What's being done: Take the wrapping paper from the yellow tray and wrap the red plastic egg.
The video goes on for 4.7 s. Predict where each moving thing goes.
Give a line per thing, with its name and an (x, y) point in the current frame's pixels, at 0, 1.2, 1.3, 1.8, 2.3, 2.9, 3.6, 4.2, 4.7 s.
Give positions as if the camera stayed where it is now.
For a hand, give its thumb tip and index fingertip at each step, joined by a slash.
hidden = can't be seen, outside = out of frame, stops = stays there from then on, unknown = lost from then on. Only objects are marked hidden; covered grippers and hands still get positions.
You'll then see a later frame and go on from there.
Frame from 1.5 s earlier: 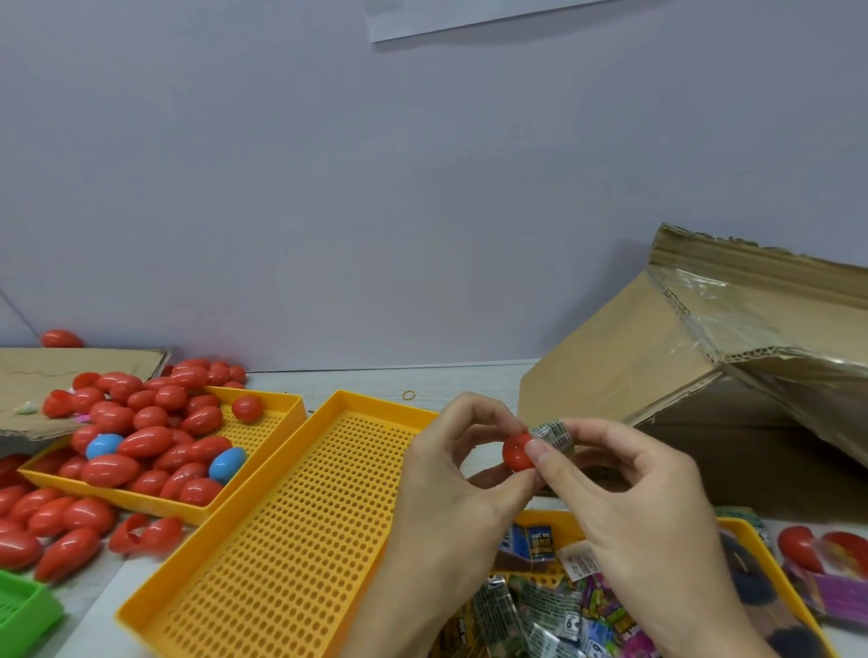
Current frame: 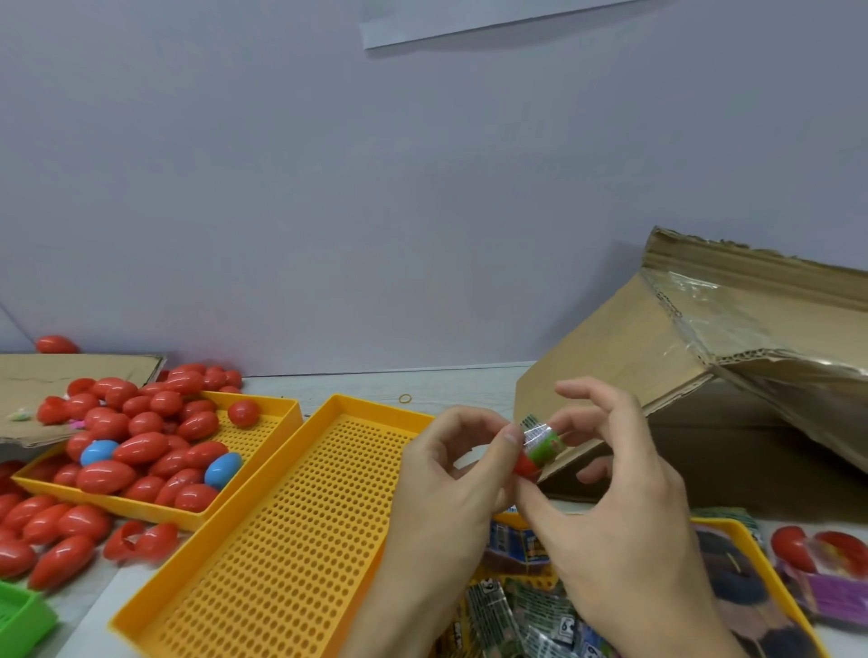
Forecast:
red plastic egg: (529, 460) (525, 449) (523, 450) (522, 453) (520, 445) (524, 445) (533, 446) (517, 443) (524, 446)
green printed wrapper sleeve: (540, 441) (531, 433) (530, 433) (527, 435) (524, 433) (528, 431) (537, 437) (519, 431) (526, 443)
left hand: (526, 425)/(523, 438) (515, 417)/(546, 434) (519, 413)/(556, 438) (513, 410)/(551, 457) (503, 411)/(539, 454) (501, 422)/(534, 438) (531, 413)/(573, 457) (496, 419)/(541, 443) (513, 419)/(538, 436)
right hand: (492, 492)/(545, 390) (497, 488)/(532, 401) (498, 491)/(527, 407) (496, 491)/(525, 402) (490, 498)/(536, 406) (515, 481)/(557, 402) (527, 474)/(556, 406) (505, 484)/(516, 419) (502, 481)/(508, 408)

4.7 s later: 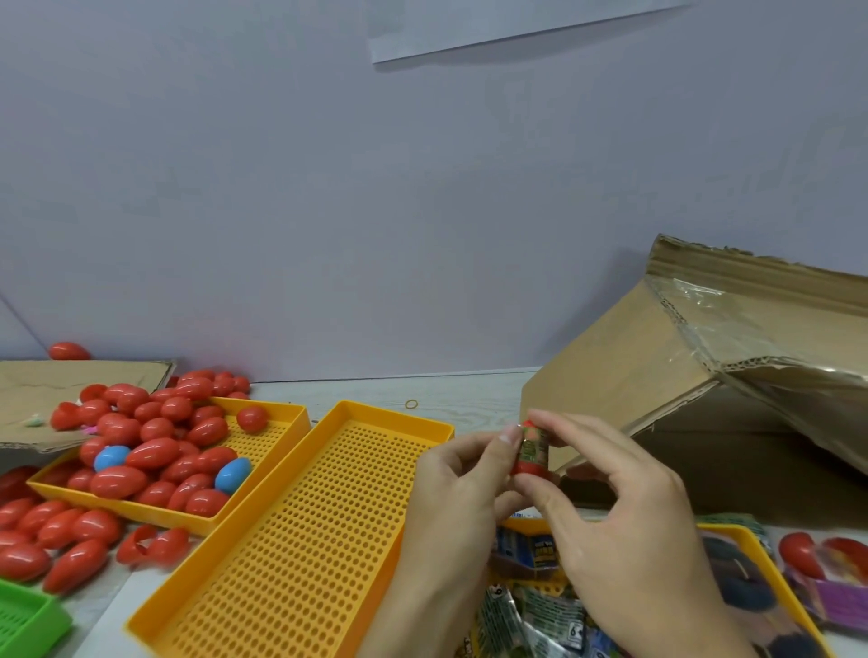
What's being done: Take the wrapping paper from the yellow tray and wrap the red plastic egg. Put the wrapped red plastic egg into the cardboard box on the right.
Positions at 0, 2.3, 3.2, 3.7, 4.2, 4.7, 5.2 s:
red plastic egg: (532, 452) (516, 343) hidden hidden hidden hidden hidden
red plastic egg: (252, 419) (252, 419) (412, 409) (515, 402) (511, 434) (525, 424) (526, 427)
left hand: (521, 426)/(545, 442) (526, 330)/(536, 351) (260, 404)/(258, 395) (476, 391)/(509, 400) (518, 436)/(498, 429) (559, 434)/(534, 404) (531, 428)/(537, 408)
right hand: (510, 486)/(515, 415) (544, 462)/(525, 435) (553, 465)/(536, 432) (548, 464)/(527, 441) (536, 450)/(520, 438) (553, 443)/(535, 413) (548, 445)/(539, 408)

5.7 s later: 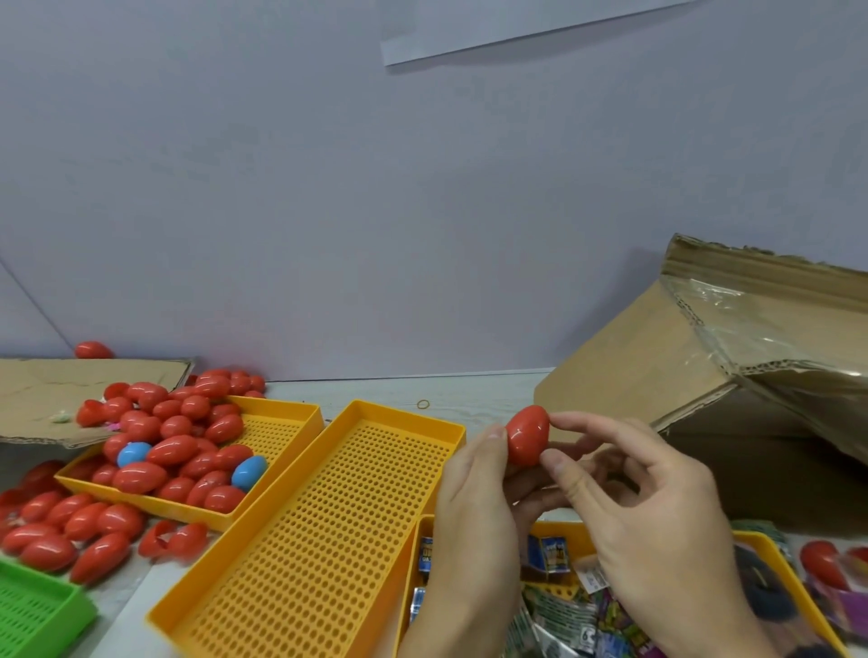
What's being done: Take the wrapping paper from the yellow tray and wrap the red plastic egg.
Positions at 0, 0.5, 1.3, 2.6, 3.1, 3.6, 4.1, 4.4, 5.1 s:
red plastic egg: (528, 436) (510, 430) (420, 432) (443, 447) (446, 459) (448, 469) (411, 429) (447, 430) (490, 472)
small white paper label: (591, 574) (591, 574) hidden (586, 501) (560, 463) (514, 474) (474, 484) hidden hidden
left hand: (497, 424)/(541, 426) (511, 433)/(504, 417) (436, 413)/(436, 389) (477, 438)/(486, 433) (553, 438)/(572, 480) (464, 436)/(452, 395) (437, 417)/(440, 404) (481, 410)/(455, 396) (561, 456)/(547, 456)
right hand: (543, 467)/(542, 423) (542, 466)/(539, 446) (484, 613)/(494, 608) (589, 466)/(576, 459) (571, 468)/(561, 473) (586, 463)/(574, 471) (527, 576)/(528, 581) outside/(475, 590) (557, 485)/(561, 493)

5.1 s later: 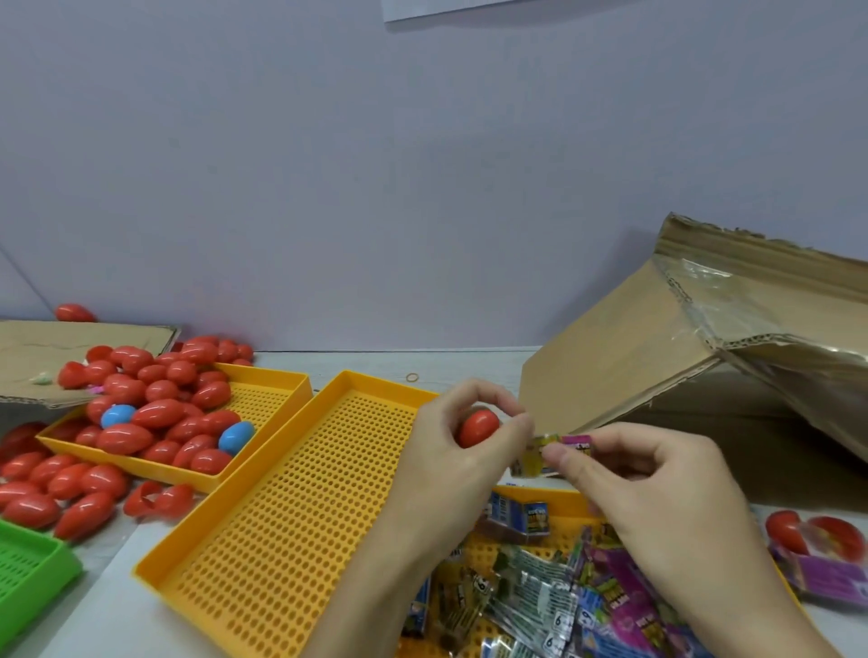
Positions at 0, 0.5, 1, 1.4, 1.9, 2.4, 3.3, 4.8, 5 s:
red plastic egg: (477, 429) (502, 461) (512, 492) (490, 447) (481, 444) (479, 445) (476, 444) (482, 444) (495, 443)
pink printed wrapper sleeve: (575, 446) (580, 441) (590, 432) (562, 446) (554, 464) (549, 458) (559, 447) (556, 450) (592, 426)
green printed wrapper sleeve: (536, 457) (586, 419) (598, 562) (553, 581) stops
left hand: (546, 422)/(533, 423) (581, 460)/(566, 454) (615, 538)/(570, 531) (570, 433)/(559, 433) (555, 428)/(542, 471) (552, 424)/(533, 480) (554, 442)/(546, 437) (551, 427)/(546, 438) (509, 425)/(526, 426)
right hand: (542, 448)/(545, 456) (600, 411)/(570, 422) (608, 403)/(598, 409) (589, 422)/(559, 407) (579, 413)/(542, 398) (572, 456)/(538, 402) (566, 426)/(562, 388) (572, 419)/(554, 411) (605, 398)/(598, 384)

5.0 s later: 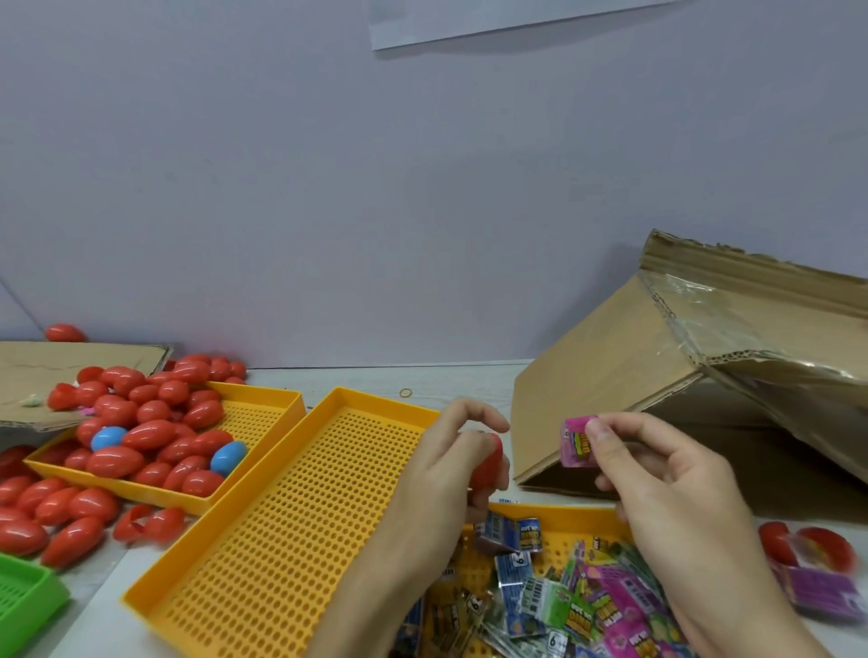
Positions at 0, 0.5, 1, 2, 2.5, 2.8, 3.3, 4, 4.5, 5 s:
red plastic egg: (486, 461) (528, 459) (519, 448) (536, 449) (535, 451) (533, 456) (530, 452) (534, 452) (537, 461) (542, 462)
pink printed wrapper sleeve: (580, 442) (570, 444) (549, 436) (565, 446) (562, 449) (561, 450) (551, 441) (559, 438) (553, 444) (581, 433)
left hand: (500, 443)/(516, 443) (554, 470)/(535, 442) (555, 461)/(533, 429) (555, 465)/(540, 431) (559, 469)/(542, 437) (561, 470)/(543, 445) (561, 465)/(547, 435) (563, 473)/(548, 436) (565, 481)/(550, 445) (569, 481)/(554, 444)
right hand: (592, 414)/(585, 401) (580, 419)/(576, 405) (561, 438)/(547, 437) (572, 432)/(561, 439) (568, 435)/(561, 435) (565, 437)/(562, 421) (556, 444)/(546, 426) (584, 434)/(565, 409) (562, 440)/(549, 426) (560, 444)/(574, 418)

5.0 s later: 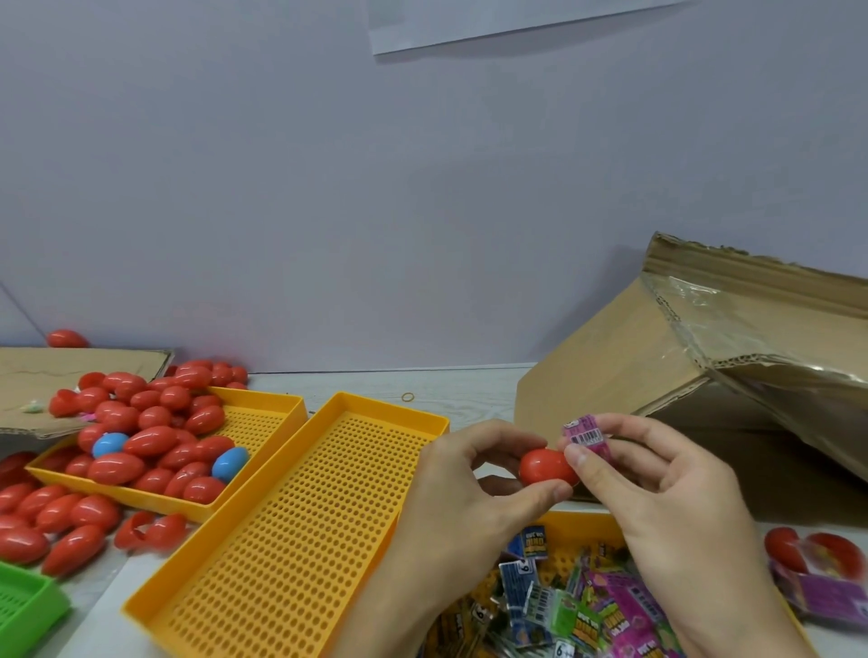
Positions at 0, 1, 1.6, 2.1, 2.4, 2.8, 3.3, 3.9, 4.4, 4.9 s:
red plastic egg: (547, 468) (543, 466) (534, 462) (526, 442) (532, 442) (532, 444) (539, 443) (536, 435) (548, 434) (534, 440)
pink printed wrapper sleeve: (586, 438) (560, 453) (548, 446) (544, 429) (550, 428) (550, 427) (549, 423) (549, 417) (556, 412) (526, 417)
left hand: (574, 487)/(558, 450) (569, 490)/(562, 450) (558, 454)/(559, 438) (538, 433)/(541, 419) (543, 431)/(542, 418) (540, 429)/(542, 418) (539, 422)/(545, 412) (549, 434)/(536, 410) (561, 424)/(542, 408) (540, 415)/(556, 414)
right hand: (564, 449)/(579, 423) (560, 456)/(557, 449) (558, 456)/(550, 442) (562, 455)/(569, 416) (557, 456)/(585, 397) (547, 463)/(568, 400) (554, 460)/(548, 420) (544, 452)/(544, 422) (534, 454)/(556, 423) (519, 474)/(527, 424)

